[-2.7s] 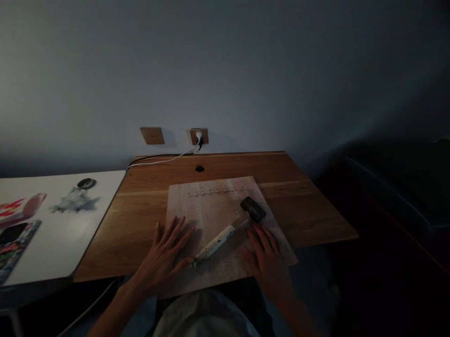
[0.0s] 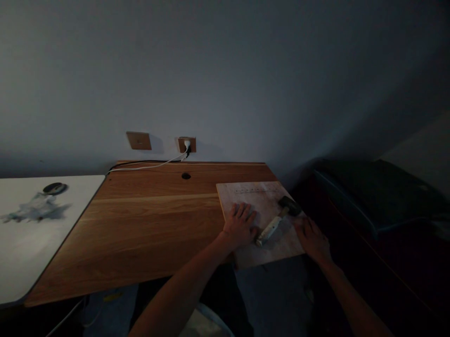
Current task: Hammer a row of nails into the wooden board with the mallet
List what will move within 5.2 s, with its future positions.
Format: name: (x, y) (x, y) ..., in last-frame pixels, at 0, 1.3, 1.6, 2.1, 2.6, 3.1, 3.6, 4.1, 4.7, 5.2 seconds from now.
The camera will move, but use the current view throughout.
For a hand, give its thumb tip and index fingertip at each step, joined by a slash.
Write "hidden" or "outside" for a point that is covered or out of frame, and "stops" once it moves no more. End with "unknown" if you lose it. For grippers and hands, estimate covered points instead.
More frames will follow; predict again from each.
pale wooden board: (262, 219) (186, 264) stops
black mallet with white handle: (278, 220) (198, 265) stops
bunch of small metal nails: (256, 191) (187, 213) (187, 213) (188, 213) (187, 214) (186, 213) (185, 213) (184, 214) (182, 213) (180, 214)
left hand: (258, 229)/(255, 213) (157, 272)/(168, 248) (152, 225)/(160, 215) (147, 220)/(162, 215) (161, 217)/(162, 223) (164, 212)/(162, 217) (164, 217)/(171, 217) (164, 220)/(173, 218) (167, 218)/(171, 220) (167, 218)/(176, 218)
right hand: (298, 230)/(296, 222) (250, 263)/(249, 245) (231, 223)/(228, 220) (216, 208)/(215, 210) (208, 210)/(205, 213) (207, 209)/(203, 215) (199, 209)/(193, 211) (197, 212)/(193, 214) (193, 210)/(187, 211) (188, 211)/(181, 213)

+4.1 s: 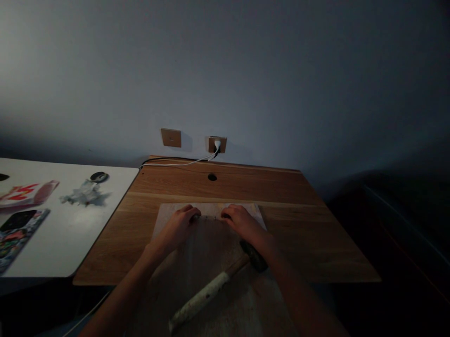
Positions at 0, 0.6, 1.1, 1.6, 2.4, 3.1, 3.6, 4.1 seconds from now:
bunch of small metal nails: (212, 218) (209, 217) (207, 217) (200, 217) (194, 232) (195, 237) (196, 241) (191, 246)
left hand: (192, 221)/(200, 220) (193, 219)/(198, 222) (194, 219)/(203, 220) (193, 220)/(196, 219) (189, 234)/(192, 229) (188, 234)/(198, 232) (192, 235)/(201, 236) (192, 231)/(195, 239)
right hand: (225, 218)/(220, 219) (221, 216)/(214, 216) (216, 216)/(208, 217) (208, 217)/(203, 221) (206, 218)/(203, 222) (201, 233)/(195, 237) (203, 239)/(192, 241) (226, 238)/(218, 233)

